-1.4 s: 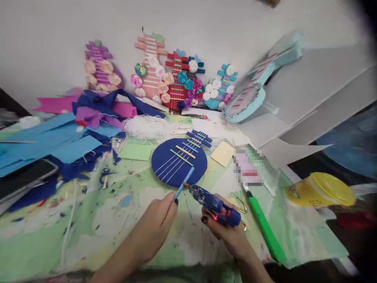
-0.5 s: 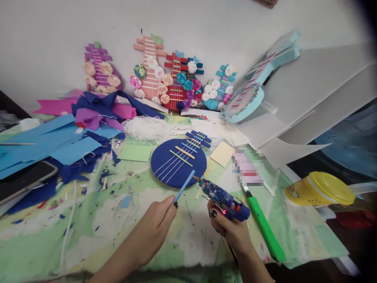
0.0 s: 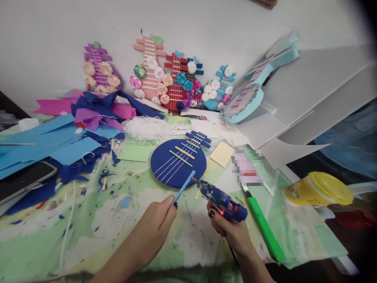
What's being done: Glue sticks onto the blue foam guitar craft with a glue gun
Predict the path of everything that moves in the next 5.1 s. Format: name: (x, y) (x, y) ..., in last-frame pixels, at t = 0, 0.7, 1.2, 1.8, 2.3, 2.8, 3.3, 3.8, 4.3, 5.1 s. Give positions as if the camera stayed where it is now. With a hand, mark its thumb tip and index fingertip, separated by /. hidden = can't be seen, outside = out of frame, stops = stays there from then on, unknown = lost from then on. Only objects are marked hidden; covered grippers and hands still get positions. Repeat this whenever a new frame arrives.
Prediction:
blue hot glue gun: (222, 201) (219, 200) (202, 206) (198, 209) (218, 209) (217, 209) (213, 213) (219, 207) (229, 201) (227, 209)
light blue craft stick: (184, 186) (180, 182) (184, 179) (181, 177) (179, 181) (185, 184) (185, 185) (187, 187) (190, 188) (190, 185)
left hand: (173, 204)/(177, 215) (174, 198)/(173, 212) (201, 212)/(178, 209) (197, 218)/(176, 207) (179, 199)/(173, 204) (183, 202)/(175, 210) (183, 203)/(176, 212) (185, 206)/(177, 215) (184, 207)/(177, 217) (179, 203)/(178, 210)
right hand: (210, 210)/(211, 207) (207, 206)/(212, 208) (204, 212)/(201, 205) (203, 215)/(198, 206) (203, 219)/(207, 214) (204, 220)/(205, 214) (201, 228)/(205, 221) (208, 217)/(209, 214) (219, 209)/(215, 209) (211, 217)/(216, 218)

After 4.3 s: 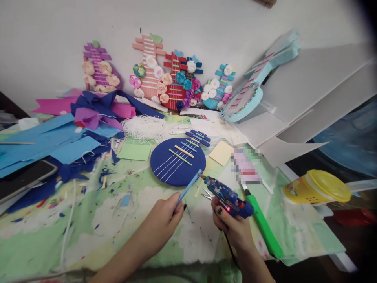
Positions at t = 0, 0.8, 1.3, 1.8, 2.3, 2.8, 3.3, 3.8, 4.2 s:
blue hot glue gun: (228, 198) (226, 207) (226, 191) (228, 186) (201, 196) (198, 203) (210, 205) (221, 204) (225, 202)
light blue craft stick: (189, 186) (189, 184) (202, 192) (204, 190) (186, 170) (192, 174) (171, 163) (193, 171) (194, 172)
left hand: (184, 205)/(177, 214) (179, 200)/(177, 207) (194, 212)/(188, 222) (193, 201)/(189, 218) (191, 200)/(171, 201) (193, 208)/(172, 202) (170, 183)/(165, 194) (183, 189)/(182, 199) (183, 191)/(182, 203)
right hand: (218, 206)/(214, 207) (210, 215)/(215, 216) (205, 195)/(212, 189) (205, 192)/(212, 188) (187, 210)/(198, 201) (200, 211)/(196, 203) (201, 213)/(204, 208) (203, 221)/(210, 221) (206, 217)/(211, 217)

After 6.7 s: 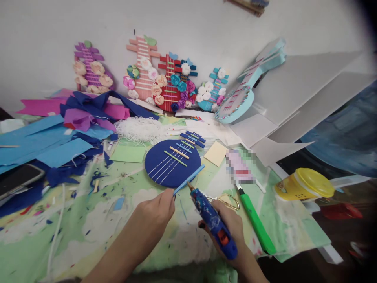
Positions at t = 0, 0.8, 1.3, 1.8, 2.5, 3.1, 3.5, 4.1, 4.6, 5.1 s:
blue hot glue gun: (213, 222) (223, 205) (213, 213) (226, 201) (196, 206) (234, 191) (231, 195) (231, 196) (234, 198) (236, 199)
left hand: (169, 201)/(173, 205) (171, 205)/(172, 211) (170, 205)/(171, 212) (168, 203)/(169, 211) (192, 208)/(173, 208) (172, 194)/(172, 203) (175, 195)/(174, 205) (174, 197)/(173, 206) (173, 197)/(172, 206) (177, 199)/(181, 189)
right hand: (203, 220)/(204, 215) (218, 207)/(215, 203) (213, 216)/(209, 208) (217, 204)/(219, 200) (201, 212)/(196, 203) (222, 201)/(219, 197) (219, 206)/(217, 201) (218, 206)/(216, 203) (221, 209)/(219, 202) (222, 208)/(221, 201)

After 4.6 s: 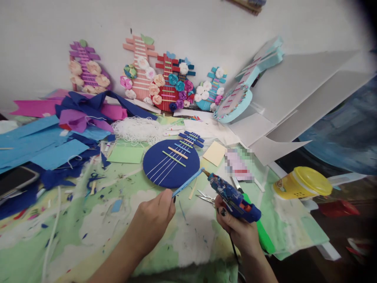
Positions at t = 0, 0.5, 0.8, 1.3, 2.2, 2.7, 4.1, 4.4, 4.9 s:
blue hot glue gun: (233, 198) (235, 199) (227, 206) (201, 201) (199, 206) (214, 211) (211, 213) (213, 212) (218, 208)
light blue craft stick: (188, 182) (190, 183) (187, 181) (187, 176) (173, 166) (183, 175) (185, 180) (186, 180) (187, 183)
left hand: (172, 199)/(170, 208) (176, 201)/(180, 190) (174, 196)/(175, 191) (186, 200)/(178, 203) (170, 193)/(164, 200) (172, 189)/(172, 190) (175, 196)/(172, 199) (175, 196)/(172, 201) (175, 198)/(172, 203)
right hand: (220, 210)/(218, 202) (221, 208)/(220, 202) (215, 217)/(214, 208) (193, 226)/(198, 202) (197, 216)/(196, 206) (199, 226)/(200, 211) (196, 226)/(198, 220) (197, 223)/(200, 218) (205, 214)/(208, 209)

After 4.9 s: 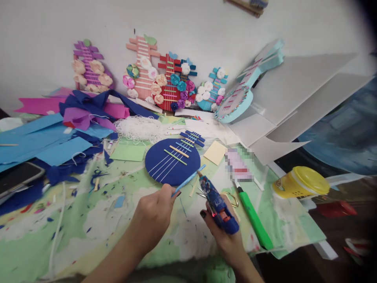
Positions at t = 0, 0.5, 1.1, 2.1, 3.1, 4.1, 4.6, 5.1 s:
blue hot glue gun: (218, 204) (268, 202) (267, 208) stops
light blue craft stick: (188, 180) (181, 181) (190, 189) (172, 180) (157, 164) (157, 166) stops
left hand: (177, 194)/(174, 199) (168, 194)/(167, 195) (173, 204)/(173, 205) (170, 202)/(169, 206) (165, 178)/(161, 181) (163, 180)/(161, 183) (163, 180)/(161, 181) (167, 184)/(160, 183)
right hand: (205, 210)/(208, 205) (272, 214)/(268, 204) (188, 204)/(188, 194) (181, 185)/(178, 191) (186, 174)/(192, 173) (183, 179)/(189, 179) stops

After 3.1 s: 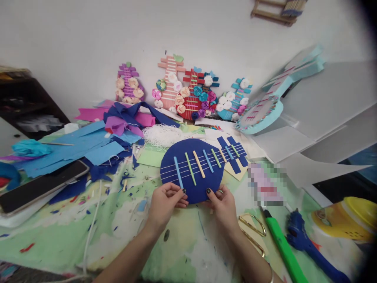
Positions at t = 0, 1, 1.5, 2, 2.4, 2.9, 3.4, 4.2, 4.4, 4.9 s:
light blue craft stick: (178, 173) (178, 175) (179, 175) (180, 177) (180, 177) (180, 177) (179, 178) stops
dark blue foam guitar: (197, 167) (195, 173) (195, 175) (195, 175) (196, 174) (196, 174) (195, 175) stops
left hand: (186, 189)/(182, 192) (183, 190)/(181, 193) (183, 190)/(181, 191) (187, 196)/(180, 193) (182, 189)/(176, 171) (184, 196)/(180, 162) (183, 195)/(178, 165) (184, 195)/(180, 165) stops
right hand: (208, 187)/(212, 186) (204, 193)/(209, 193) stops

